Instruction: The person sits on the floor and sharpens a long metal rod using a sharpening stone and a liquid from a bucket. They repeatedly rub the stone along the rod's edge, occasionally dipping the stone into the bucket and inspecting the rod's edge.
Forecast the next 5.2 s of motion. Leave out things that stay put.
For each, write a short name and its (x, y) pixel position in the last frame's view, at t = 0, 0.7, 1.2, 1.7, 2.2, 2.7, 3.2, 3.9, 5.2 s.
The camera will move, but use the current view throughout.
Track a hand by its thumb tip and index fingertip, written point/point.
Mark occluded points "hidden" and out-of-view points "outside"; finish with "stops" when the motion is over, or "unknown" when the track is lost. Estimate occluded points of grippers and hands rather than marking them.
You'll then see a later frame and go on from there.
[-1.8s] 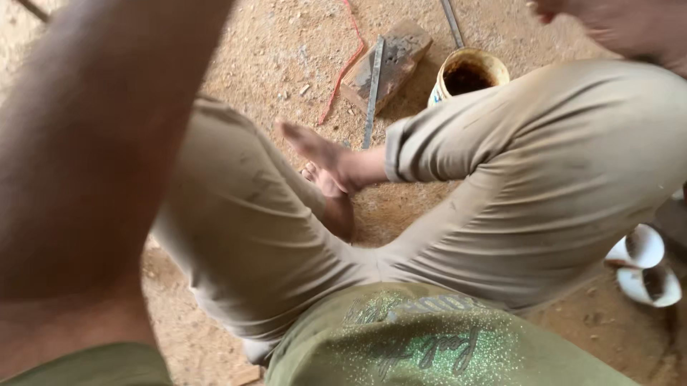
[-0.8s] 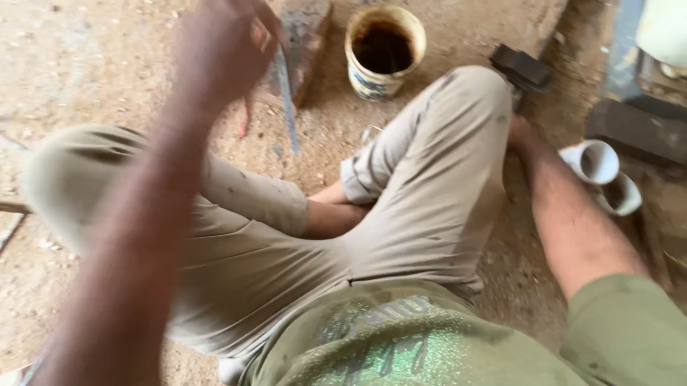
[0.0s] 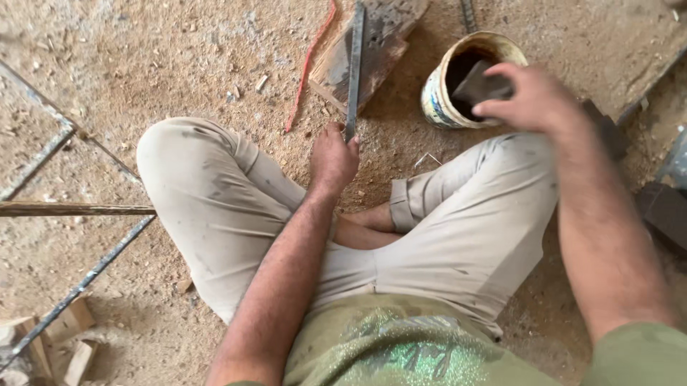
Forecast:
long flat metal rod: (354, 77) (353, 80) (357, 77) (354, 82) (353, 79) (349, 82) (356, 79) (358, 81) (356, 94)
dark sharpening stone: (480, 86) (476, 79) (473, 75) hidden hidden hidden (512, 70) (358, 95) (364, 38)
left hand: (357, 140)/(339, 125) (357, 139)/(342, 131) (355, 137)/(348, 134) (353, 140)/(346, 136) (347, 136)/(344, 137) (348, 141)/(343, 140) (356, 138)/(356, 139) (357, 144)/(361, 148) (355, 142)/(362, 150)
right hand: (478, 116)/(494, 75) (454, 109)/(467, 107) (468, 94)/(475, 82) (458, 112)/(463, 105) (457, 118)/(461, 114) (456, 119)/(461, 118) (540, 72)/(530, 50) (361, 94)/(367, 75) (356, 59)/(361, 30)

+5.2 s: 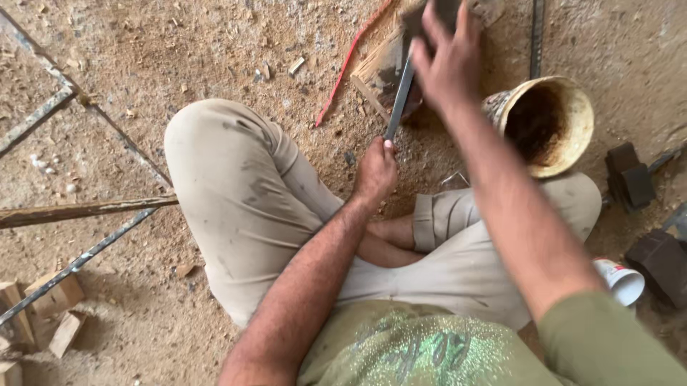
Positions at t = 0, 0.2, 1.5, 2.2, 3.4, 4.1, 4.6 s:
long flat metal rod: (404, 88) (411, 71) (402, 82) (410, 82) (408, 78) stops
dark sharpening stone: (432, 21) (410, 103) (431, 49) (441, 15) (439, 14) outside (439, 26)
right hand: (415, 45)/(430, 9) (396, 127)/(405, 89) (410, 79)/(421, 46) (423, 38)/(440, 6) (423, 38)/(441, 0) (424, 18)/outside (417, 47)/(434, 12)

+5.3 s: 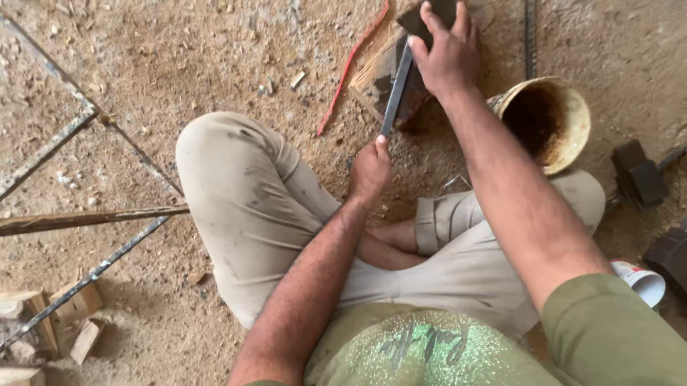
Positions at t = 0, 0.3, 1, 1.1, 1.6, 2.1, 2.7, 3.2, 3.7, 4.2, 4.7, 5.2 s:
long flat metal rod: (398, 86) (406, 80) (406, 80) (395, 91) (402, 76) (396, 84) (399, 87) (409, 82) (408, 102) (401, 99) (395, 98) (375, 99)
dark sharpening stone: (427, 19) (406, 106) (409, 104) (415, 65) (404, 103) (411, 71) (420, 57) (484, 117) (522, 136) (522, 130) (554, 122) (569, 129)
left hand: (382, 139)/(385, 156) (384, 138)/(387, 154) (386, 135)/(388, 150) (385, 137)/(388, 155) (382, 133)/(386, 148) (382, 134)/(386, 151) (386, 133)/(389, 149) (390, 134)/(387, 141) (404, 143)/(404, 141) (394, 133)/(388, 134) (381, 82)/(389, 76) (359, 97)/(359, 95)
right hand: (412, 41)/(426, 7) (391, 132)/(397, 98) (392, 130)/(399, 95) (398, 89)/(409, 56) (391, 122)/(400, 88) (395, 103)/(405, 68) (399, 87)/(413, 57) (465, 130)/(489, 99) (519, 154)/(533, 125) (521, 149)/(537, 117) (551, 142)/(565, 112) (568, 150)/(579, 120)

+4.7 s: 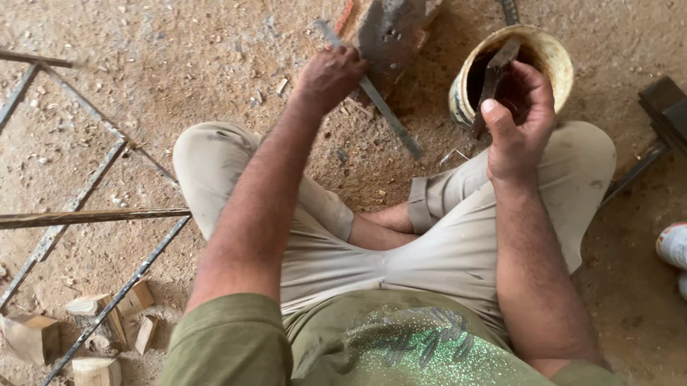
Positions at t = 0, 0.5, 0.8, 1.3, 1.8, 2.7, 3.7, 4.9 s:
long flat metal rod: (369, 88) (345, 93) (361, 79) (385, 67) (387, 44) (377, 58) (384, 50) (379, 45)
dark sharpening stone: (494, 84) (513, 88) (496, 87) (424, 108) (376, 84) outside (379, 88) (378, 70)
left hand: (350, 74)/(357, 67) (327, 93)/(328, 92) (349, 118)/(349, 124) (373, 107)/(367, 112) (374, 120)/(380, 119) (368, 125)/(378, 127) (371, 128)/(377, 131) (368, 132)/(375, 133)
right hand: (491, 105)/(508, 70) (513, 110)/(526, 75) (493, 111)/(505, 78) (420, 135)/(428, 97) (371, 106)/(366, 73) outside (372, 106)/(369, 77) (372, 96)/(366, 67)

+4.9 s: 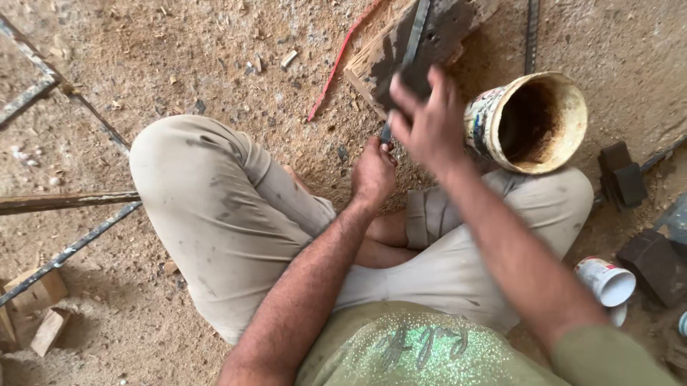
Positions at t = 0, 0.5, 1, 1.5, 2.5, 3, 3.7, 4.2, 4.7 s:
long flat metal rod: (409, 59) (405, 86) (408, 82) (403, 94) (403, 96) (402, 91) (400, 97) (405, 92) (408, 76)
dark sharpening stone: (408, 88) (450, 24) (415, 119) (437, 34) (428, 66) (425, 19) (425, 25) (438, 31) (421, 94)
left hand: (382, 148)/(386, 148) (375, 141)/(386, 156) (385, 153)/(389, 157) (381, 145)/(394, 164) (382, 149)/(394, 167) (381, 150)/(393, 166) (381, 153)/(392, 169) (382, 147)/(393, 166) (383, 147)/(396, 164)
right hand: (395, 113)/(397, 82) (439, 34)/outside (402, 141)/(418, 107) (407, 68)/(425, 40) (402, 94)/(415, 63) (412, 27)/(432, 8) (407, 30)/(424, 24) (411, 56)/(426, 37) (400, 121)/(410, 90)

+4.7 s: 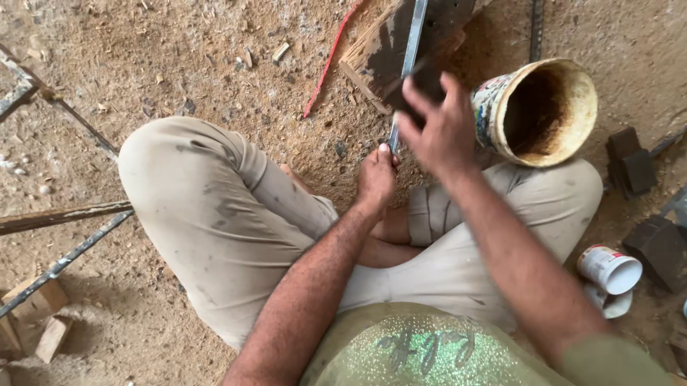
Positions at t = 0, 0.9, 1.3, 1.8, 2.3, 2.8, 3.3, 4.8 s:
long flat metal rod: (407, 73) (403, 84) (411, 70) (402, 87) (409, 88) (371, 122) (390, 135) (324, 175)
dark sharpening stone: (421, 92) (431, 10) (415, 95) (425, 46) (515, 125) (513, 114) (530, 125) hidden
left hand: (383, 147)/(397, 164) (382, 146)/(395, 164) (385, 145)/(398, 163) (384, 141)/(398, 155) (396, 146)/(406, 153) (401, 160)/(396, 169) (424, 186)/(421, 179) (397, 173)/(387, 169)
right hand: (400, 120)/(409, 88) (416, 20)/(433, 1) (398, 123)/(407, 90) (411, 64)/(427, 25) (499, 141)/(531, 111) (494, 129)/(525, 100) (516, 138)/(542, 111) (515, 120)/(524, 112)

